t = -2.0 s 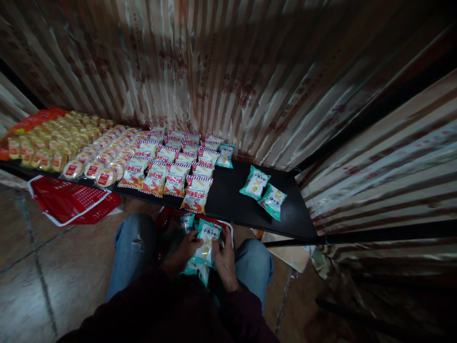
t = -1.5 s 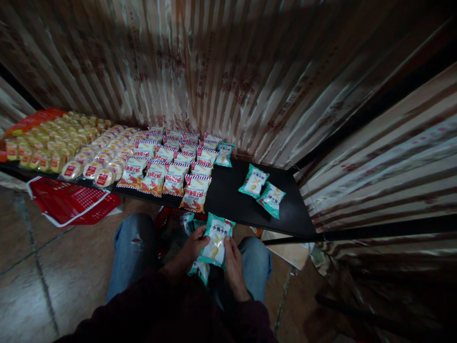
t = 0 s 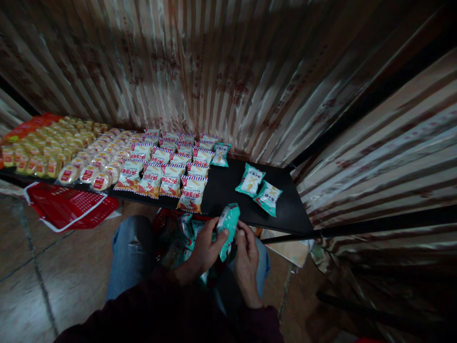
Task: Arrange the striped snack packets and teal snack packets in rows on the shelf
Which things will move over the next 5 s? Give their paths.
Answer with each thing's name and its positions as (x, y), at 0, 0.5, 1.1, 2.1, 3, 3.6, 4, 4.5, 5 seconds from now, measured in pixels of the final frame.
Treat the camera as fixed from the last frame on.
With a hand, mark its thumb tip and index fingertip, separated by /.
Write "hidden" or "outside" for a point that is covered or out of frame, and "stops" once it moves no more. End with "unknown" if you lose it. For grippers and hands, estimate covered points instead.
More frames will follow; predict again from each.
teal snack packet: (227, 230) (222, 227) (220, 223) (228, 220) (228, 208) (228, 194) (228, 185) (227, 174) (226, 166)
left hand: (225, 230)/(224, 221) (227, 228)/(223, 220) (219, 219)/(219, 217) (219, 218)/(222, 208) (221, 222)/(224, 207) (221, 209)/(223, 194) (222, 200)/(223, 187) (223, 189)/(224, 179) (225, 180)/(224, 172)
right hand: (241, 232)/(237, 223) (233, 231)/(234, 223) (232, 226)/(232, 222) (239, 224)/(235, 217) (233, 219)/(235, 210) (235, 200)/(232, 198) (234, 190)/(231, 189) (234, 178)/(230, 180) (232, 170)/(228, 172)

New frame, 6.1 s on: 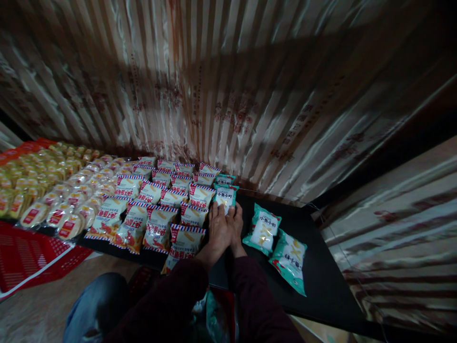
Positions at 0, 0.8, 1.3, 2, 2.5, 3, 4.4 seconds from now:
teal snack packet: hidden hidden hidden hidden hidden (199, 328) outside
left hand: (227, 214)/(223, 206) (229, 213)/(222, 206) (230, 236)/(230, 223) (225, 301)/(232, 281) (208, 325)/(210, 311) unknown
right hand: (232, 208)/(232, 203) (230, 209)/(234, 202) (230, 227)/(234, 216) (225, 288)/(221, 268) (210, 322)/(213, 300) (217, 319)/(211, 307) outside/(241, 318)

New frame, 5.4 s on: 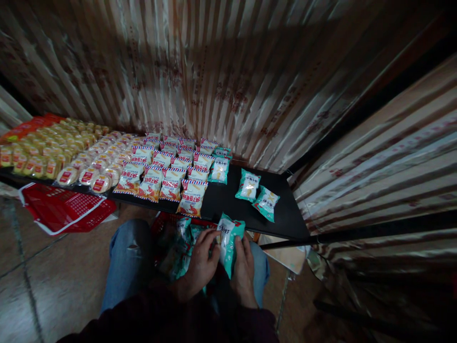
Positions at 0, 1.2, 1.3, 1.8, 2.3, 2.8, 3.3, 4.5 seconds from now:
teal snack packet: (228, 243) (219, 236) (219, 236) (229, 228) (231, 224) (231, 215) (229, 204) (223, 179)
left hand: (217, 245)/(223, 234) (217, 243)/(222, 232) (219, 242)/(224, 232) (223, 237)/(223, 221) (222, 240)/(224, 220) (220, 231)/(222, 219) (218, 217)/(219, 208) (220, 195)/(215, 185)
right hand: (238, 237)/(235, 230) (230, 241)/(225, 235) (230, 241)/(225, 235) (229, 240)/(236, 228) (235, 232)/(233, 225) (239, 223)/(234, 219) (236, 209)/(231, 206) (229, 184)/(223, 186)

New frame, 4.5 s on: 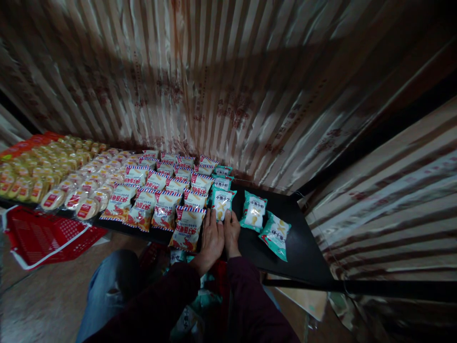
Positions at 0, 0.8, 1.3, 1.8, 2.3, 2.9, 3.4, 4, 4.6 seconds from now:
teal snack packet: hidden hidden hidden hidden hidden (194, 318) (203, 290) (201, 296) (196, 307)
left hand: (219, 224)/(214, 210) (218, 222)/(214, 208) (220, 227)/(214, 212) (219, 253)/(221, 241) (192, 297)/(199, 286) (184, 336)/(192, 308) (194, 299)/(196, 271) (185, 286)/(187, 276) (199, 302)/(198, 290)
right hand: (229, 211)/(223, 211) (226, 209)/(226, 205) (225, 214)/(230, 209) (224, 238)/(225, 230) (202, 292)/(196, 283) (195, 298)/(193, 298) (221, 280)/(211, 276) unknown

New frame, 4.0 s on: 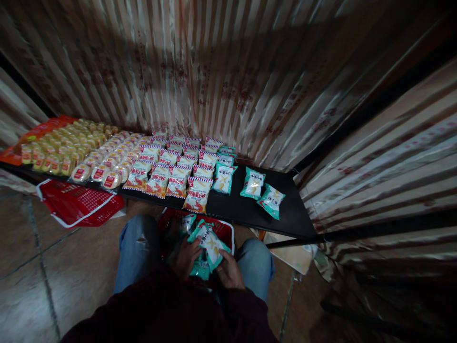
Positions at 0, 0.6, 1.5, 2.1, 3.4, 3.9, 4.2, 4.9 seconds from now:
teal snack packet: (211, 246) (208, 248) (219, 241) (226, 240) (215, 244) (214, 244) (222, 242) (229, 217)
left hand: (197, 239)/(199, 234) (211, 243)/(208, 239) (218, 241)/(213, 230) (216, 237)/(215, 231) (215, 237)/(218, 233) (214, 232)/(221, 232) (215, 233)/(221, 224) (221, 230)/(222, 214)

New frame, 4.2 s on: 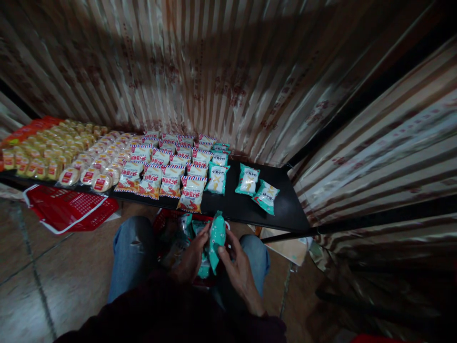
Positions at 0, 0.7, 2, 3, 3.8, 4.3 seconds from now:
teal snack packet: (216, 241) (223, 215) (222, 187) (222, 182) (217, 184) (217, 185)
left hand: (209, 232)/(215, 223) (215, 229)/(217, 212) (221, 203)/(215, 187) (217, 195)/(213, 182) (194, 201)/(196, 187) (195, 202)/(195, 188)
right hand: (219, 247)/(223, 229) (225, 224)/(231, 210) (224, 187)/(224, 187) (223, 185)/(234, 178) (213, 188)/(223, 176) (212, 191)/(226, 178)

